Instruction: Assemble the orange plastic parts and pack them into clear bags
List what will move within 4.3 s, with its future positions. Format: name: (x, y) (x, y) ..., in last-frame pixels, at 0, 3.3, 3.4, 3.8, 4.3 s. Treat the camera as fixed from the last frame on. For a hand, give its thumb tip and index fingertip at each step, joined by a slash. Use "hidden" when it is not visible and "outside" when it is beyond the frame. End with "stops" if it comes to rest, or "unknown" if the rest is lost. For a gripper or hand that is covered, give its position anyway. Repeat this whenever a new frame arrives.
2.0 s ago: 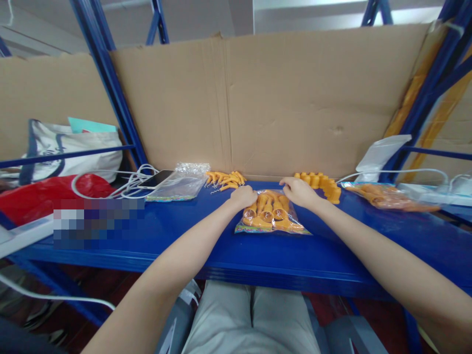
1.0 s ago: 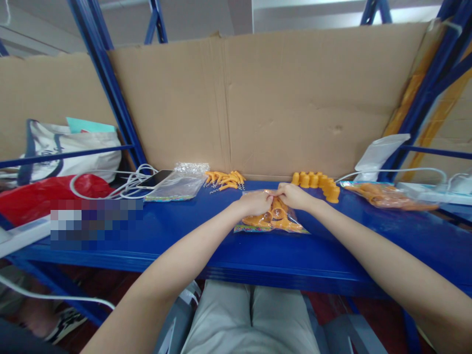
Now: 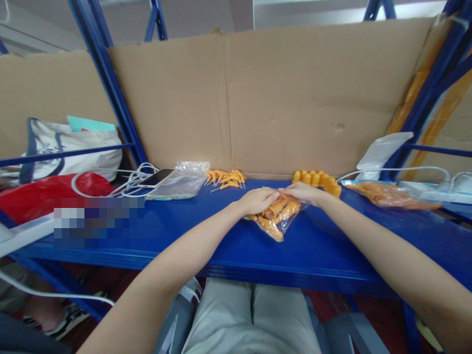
clear bag of orange parts: (274, 213) hidden (402, 194) stops
left hand: (278, 193)/(281, 194) (249, 188)/(252, 183) (240, 191)/(242, 183) (232, 193)/(236, 186) (241, 191)/(244, 187)

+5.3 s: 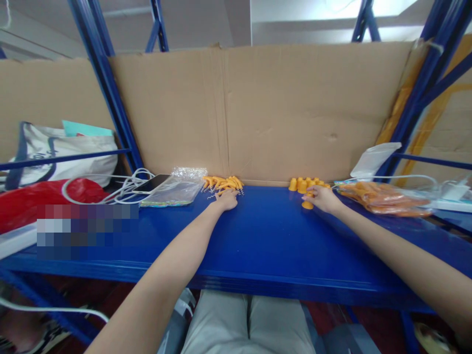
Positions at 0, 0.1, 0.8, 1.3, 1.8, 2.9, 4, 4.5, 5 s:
orange plastic cap: hidden (304, 201) (284, 197) (280, 196) (279, 197) (279, 198) (275, 199) stops
orange T-handle corkscrew: hidden hidden hidden (237, 200) (245, 199) (251, 199) (256, 198) stops
left hand: (234, 198)/(240, 193) (235, 198)/(241, 193) (225, 195)/(228, 191) (236, 194)/(237, 188) (238, 200)/(245, 195) (246, 200)/(245, 199) (252, 200)/(251, 198) (252, 200)/(254, 192) (251, 200)/(253, 194)

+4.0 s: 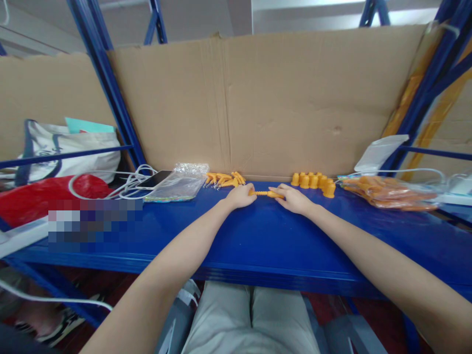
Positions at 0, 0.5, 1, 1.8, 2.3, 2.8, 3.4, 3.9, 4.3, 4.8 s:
right hand: (277, 196)/(267, 188) (276, 196)/(267, 188) (277, 196)/(272, 181) (276, 190)/(277, 191) (276, 183)/(281, 196) (277, 194)/(276, 189) (276, 190)/(275, 190) (274, 189)/(277, 192) (275, 183)/(279, 196) (275, 191)/(276, 193)

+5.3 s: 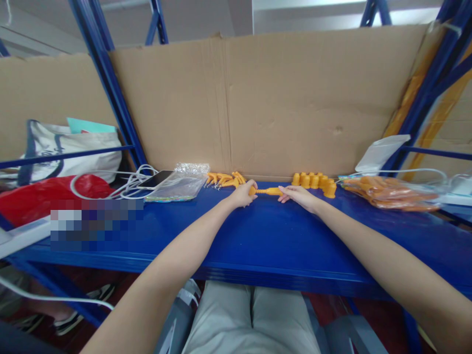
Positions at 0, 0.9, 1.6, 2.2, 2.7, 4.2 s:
orange plastic cap: (274, 192) (278, 189) (288, 189) (286, 189) stops
orange T-handle corkscrew: (257, 192) (260, 187) (278, 184) stops
left hand: (255, 197)/(257, 189) (247, 192)/(249, 177) (241, 192)/(242, 188) (238, 192)/(237, 188) (247, 193)/(247, 190) (255, 196)/(262, 197)
right hand: (276, 186)/(279, 195) (277, 190)/(280, 194) (287, 187)/(293, 185) (286, 194)/(284, 191) stops

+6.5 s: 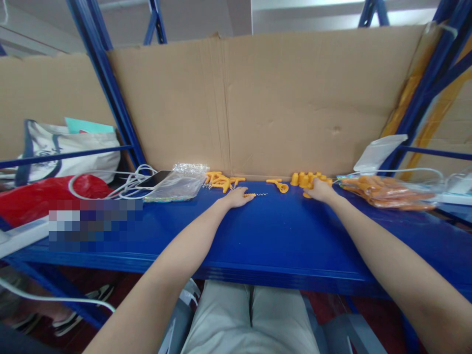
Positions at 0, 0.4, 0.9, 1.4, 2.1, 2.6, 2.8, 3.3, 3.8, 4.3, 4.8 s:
orange plastic cap: (312, 193) (295, 189) (283, 193) (284, 192) (277, 192) (276, 190) stops

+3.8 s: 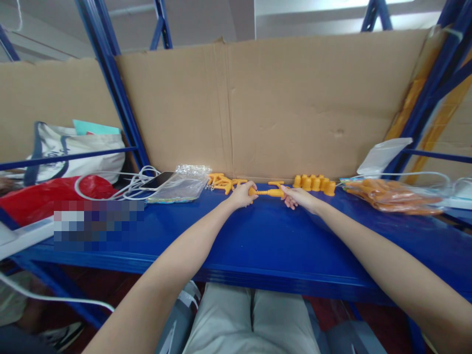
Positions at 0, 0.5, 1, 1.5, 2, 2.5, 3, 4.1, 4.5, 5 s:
left hand: (256, 197)/(256, 191) (255, 196)/(256, 191) (256, 197)/(256, 191) (256, 197)/(256, 191) (258, 197)/(258, 192) (258, 197)/(259, 194) (261, 196)/(263, 193) (269, 197)/(268, 194) stops
right hand: (279, 184)/(280, 200) (279, 186)/(281, 199) (279, 194)/(278, 192) (277, 195)/(280, 195) (278, 188)/(285, 198) (278, 194)/(281, 197) (278, 187)/(284, 193) (286, 178)/(288, 190) (281, 181)/(281, 196) (285, 182)/(282, 192)

